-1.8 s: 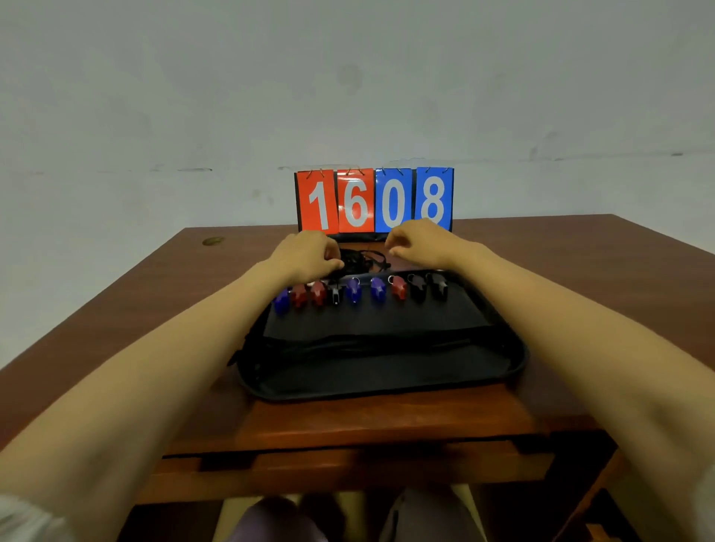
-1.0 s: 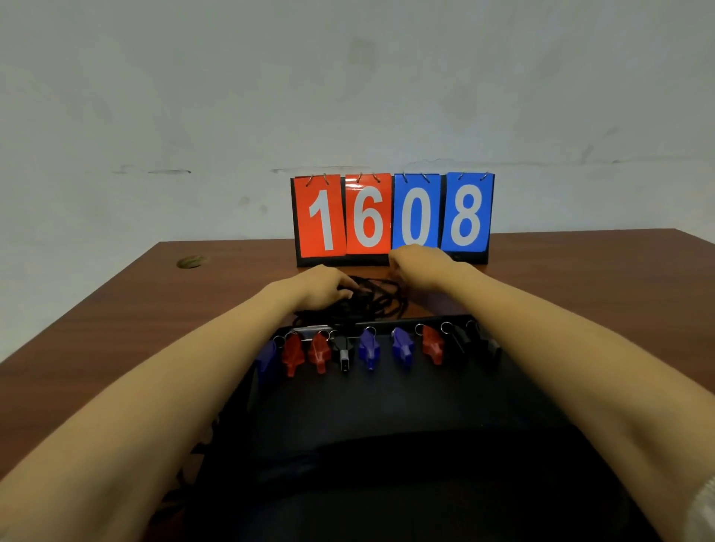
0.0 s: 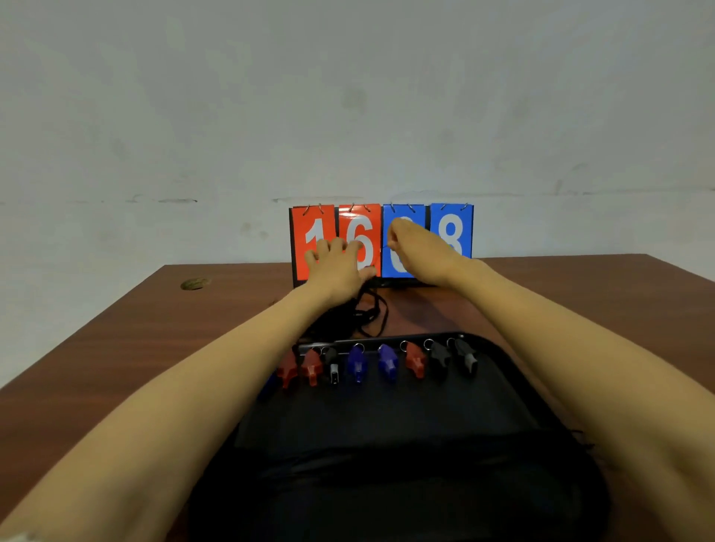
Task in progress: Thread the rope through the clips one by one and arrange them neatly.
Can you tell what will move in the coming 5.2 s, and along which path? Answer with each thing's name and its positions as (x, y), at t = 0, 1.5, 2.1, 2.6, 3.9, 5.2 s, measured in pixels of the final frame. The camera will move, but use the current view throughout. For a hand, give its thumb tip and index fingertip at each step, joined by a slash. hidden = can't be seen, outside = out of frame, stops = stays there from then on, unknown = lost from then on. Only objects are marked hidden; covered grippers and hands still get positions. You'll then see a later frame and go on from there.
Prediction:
tangled bundle of black ropes: (352, 314) (346, 250) (331, 306) (340, 307) (343, 306) (359, 312)
left hand: (373, 266)/(362, 244) (318, 191)/(333, 182) (342, 259)/(341, 235) (346, 268)/(348, 261) (287, 301)/(289, 303) (354, 292)/(347, 255)
right hand: (398, 241)/(399, 246) (449, 217)/(438, 224) (385, 252)/(385, 241) (384, 226)/(379, 243) (433, 231)/(428, 245) (420, 218)/(423, 237)

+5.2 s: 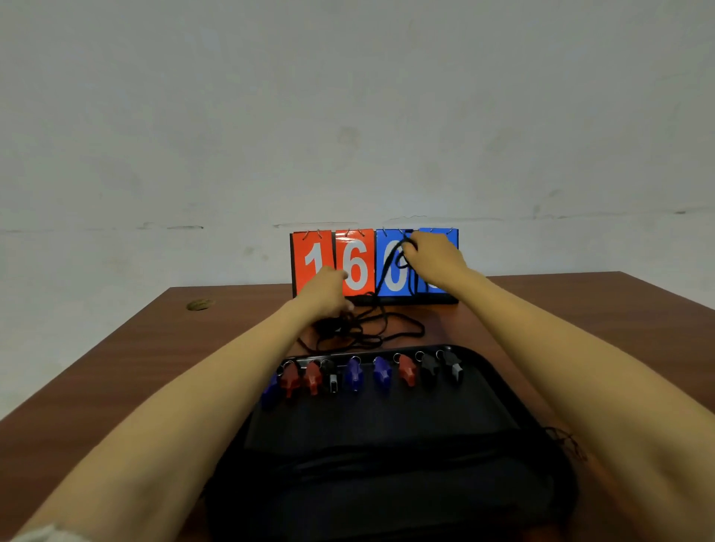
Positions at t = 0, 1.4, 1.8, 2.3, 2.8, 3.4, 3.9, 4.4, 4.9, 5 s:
tangled bundle of black ropes: (355, 326) (353, 328) (345, 311) (355, 320) (356, 317) (355, 322) (374, 323) (355, 317) (347, 313) (347, 319)
black lanyard rope: hidden hidden hidden hidden hidden hidden hidden (401, 227) (403, 289) (414, 293)
left hand: (351, 308)/(344, 274) (359, 296)/(353, 284) (347, 249)/(342, 254) (317, 254)/(323, 266) (352, 240)/(351, 248) (332, 240)/(341, 250) (355, 297)/(343, 265) (352, 290)/(349, 290) (321, 229)/(329, 223) (301, 249)/(314, 243)
right hand: (408, 240)/(412, 257) (401, 248)/(400, 264) (424, 225)/(416, 235) (429, 289)/(432, 296) (380, 247)/(390, 256) (374, 272)/(375, 275) (387, 250)/(381, 242) (410, 223)/(404, 217) (426, 286)/(421, 288) (441, 287)/(437, 289)

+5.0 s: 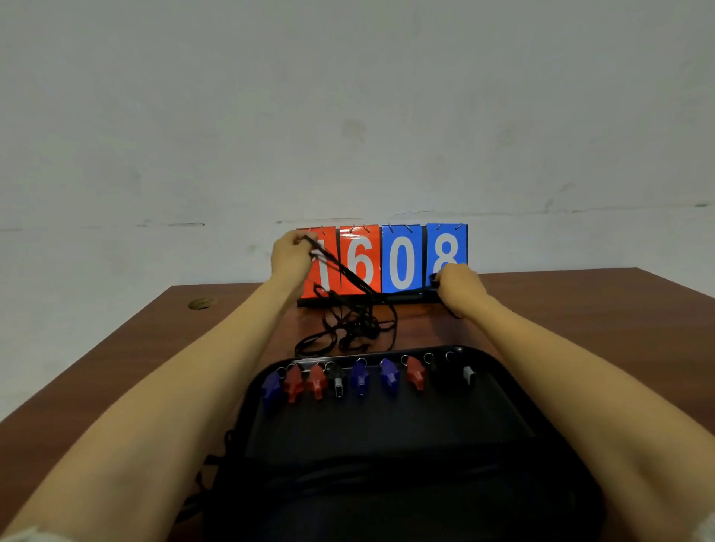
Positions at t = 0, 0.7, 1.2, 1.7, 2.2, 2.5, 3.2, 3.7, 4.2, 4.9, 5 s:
tangled bundle of black ropes: (353, 318) (371, 312) (350, 283) (349, 314) (364, 305) (360, 286) (361, 283) (356, 282) (354, 288) (351, 317) (350, 318)
black lanyard rope: (422, 291) (411, 237) (416, 272) (390, 234) (410, 236) (411, 235) (395, 250) (384, 269) (385, 275) (390, 284) (392, 297)
left hand: (304, 246)/(318, 239) (377, 282)/(372, 287) (313, 252)/(322, 254) (333, 292)/(343, 280) (376, 284)/(370, 289) (360, 256)/(352, 261) (366, 251)/(369, 251) (360, 248)/(366, 241) (369, 255)/(355, 259) (359, 284)/(361, 285) (356, 278)/(353, 282)
right hand: (451, 285)/(446, 286) (421, 235)/(412, 236) (432, 278)/(432, 281) (393, 228)/(386, 232) (414, 226)/(406, 227) (420, 234)/(419, 233) (377, 236)/(378, 252) (371, 249)/(372, 252) (371, 252)/(370, 255) (373, 271)/(372, 273) (376, 288)/(379, 291)

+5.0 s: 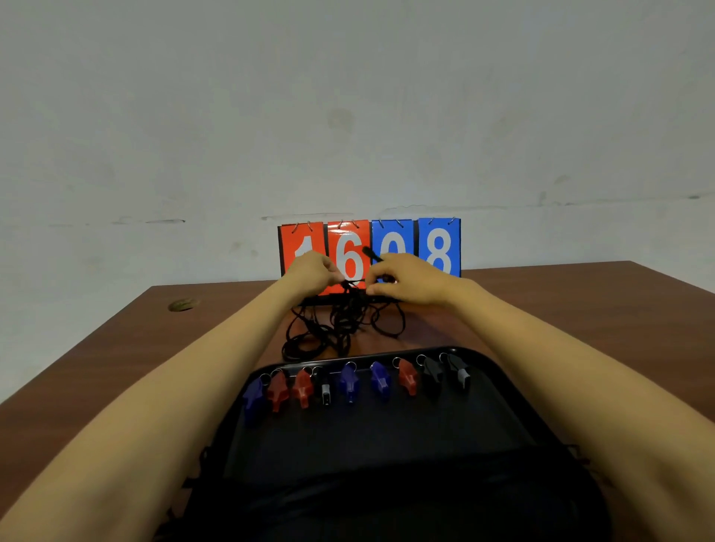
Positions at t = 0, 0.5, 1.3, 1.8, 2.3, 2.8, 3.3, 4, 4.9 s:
tangled bundle of black ropes: (338, 318) (319, 330) (332, 327) (332, 312) (328, 318) (326, 319) (316, 336) stops
black lanyard rope: (382, 296) (385, 306) (384, 296) (380, 295) (374, 294) (374, 290) (400, 270) (376, 246) (367, 302)
left hand: (344, 277)/(341, 281) (290, 293)/(290, 299) (373, 301)/(352, 315) (342, 264)/(355, 263) (337, 274)/(346, 274) (347, 294)/(353, 284) (310, 326)/(320, 298) (347, 243)/(355, 246) (421, 305)/(413, 278)
right hand: (365, 287)/(369, 290) (380, 307)/(383, 309) (370, 289)/(371, 289) (367, 290)/(373, 292) (370, 283)/(373, 287) (369, 278)/(373, 280) (396, 262)/(402, 269) (393, 235)/(387, 231) (389, 212)/(343, 212)

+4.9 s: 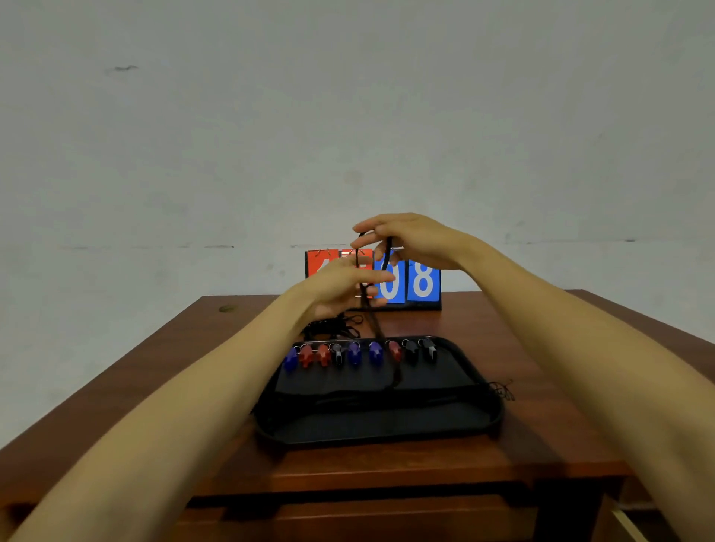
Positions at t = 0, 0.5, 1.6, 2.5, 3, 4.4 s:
black lanyard rope: (366, 279) (353, 273) (377, 391) hidden hidden hidden
left hand: (393, 279)/(391, 269) (346, 267)/(349, 283) (288, 384)/(284, 390) (303, 327)/(303, 330) (313, 330)/(308, 320) (328, 293)/(325, 301)
right hand: (378, 233)/(356, 233) (414, 279)/(408, 274) (477, 379)/(474, 382) (351, 327)/(348, 326) (329, 317)/(329, 319) (417, 253)/(406, 246)

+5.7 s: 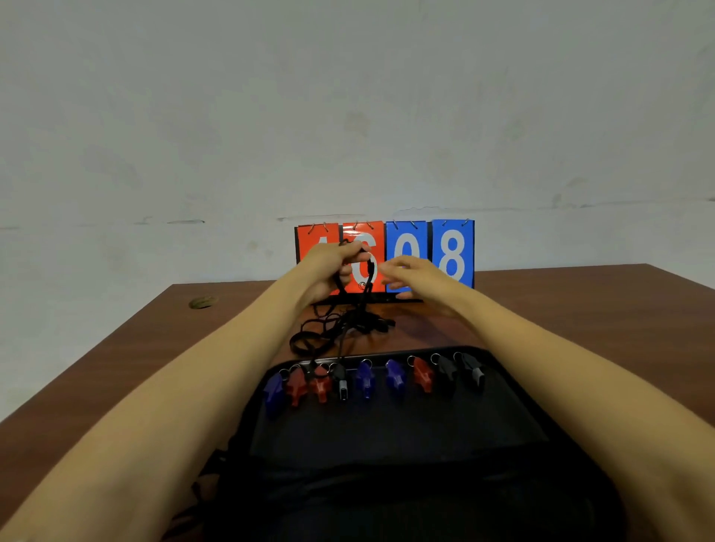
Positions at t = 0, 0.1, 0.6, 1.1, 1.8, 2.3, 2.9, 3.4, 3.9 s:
tangled bundle of black ropes: (341, 324) (343, 324) (354, 330) (357, 331) (349, 333) stops
black lanyard rope: (366, 274) (366, 278) (391, 262) (383, 240) (372, 219) (380, 200) (398, 347) (414, 451) (414, 457)
left hand: (359, 244)/(368, 252) (361, 245)/(370, 253) (332, 306)/(321, 279) (354, 299)/(358, 310) (362, 225)/(369, 240) (307, 204)/(316, 212) (282, 361)/(289, 363) (277, 462)/(277, 462) (283, 452)/(281, 452)
right hand: (378, 264)/(377, 268) (364, 278)/(367, 269) (400, 243)/(395, 248) (424, 213)/(416, 214) (432, 193)/(427, 204) (503, 199)/(491, 208) (528, 327)/(525, 332) (564, 420)/(559, 425) (559, 423)/(562, 430)

